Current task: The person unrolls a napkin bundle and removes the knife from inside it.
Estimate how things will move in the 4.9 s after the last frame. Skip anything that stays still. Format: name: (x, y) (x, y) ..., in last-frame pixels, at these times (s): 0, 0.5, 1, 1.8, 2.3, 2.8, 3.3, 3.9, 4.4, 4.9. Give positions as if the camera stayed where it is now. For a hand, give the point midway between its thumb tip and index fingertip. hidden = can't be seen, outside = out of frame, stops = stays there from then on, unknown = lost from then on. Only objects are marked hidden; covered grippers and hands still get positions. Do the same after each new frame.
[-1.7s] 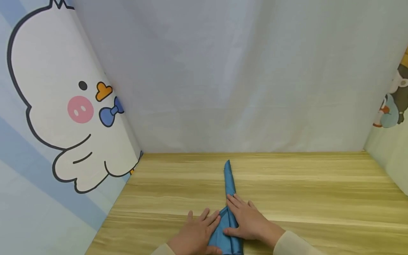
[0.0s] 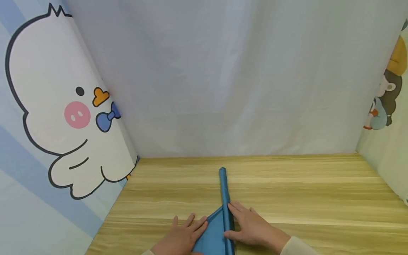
left hand: (206, 233) (205, 233) (203, 233) (217, 231) unknown

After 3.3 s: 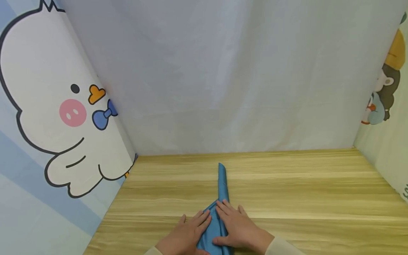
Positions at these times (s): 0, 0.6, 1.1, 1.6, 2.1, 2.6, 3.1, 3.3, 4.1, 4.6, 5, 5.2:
blue cloth napkin: (216, 220) (218, 220) (220, 220) (220, 219) (220, 219) (220, 218) (222, 218) stops

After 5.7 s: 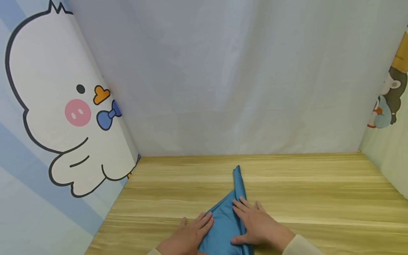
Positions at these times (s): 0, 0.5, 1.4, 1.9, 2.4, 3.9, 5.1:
blue cloth napkin: (228, 222) (229, 221) (232, 221) (233, 220) (234, 220) (219, 223) (208, 223)

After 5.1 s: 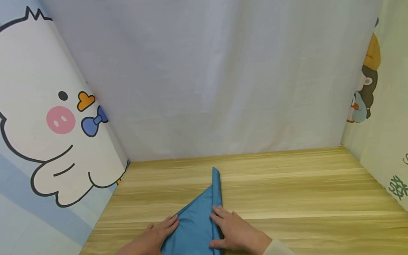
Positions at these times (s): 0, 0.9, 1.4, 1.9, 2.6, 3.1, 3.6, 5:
left hand: (178, 233) (192, 228) unknown

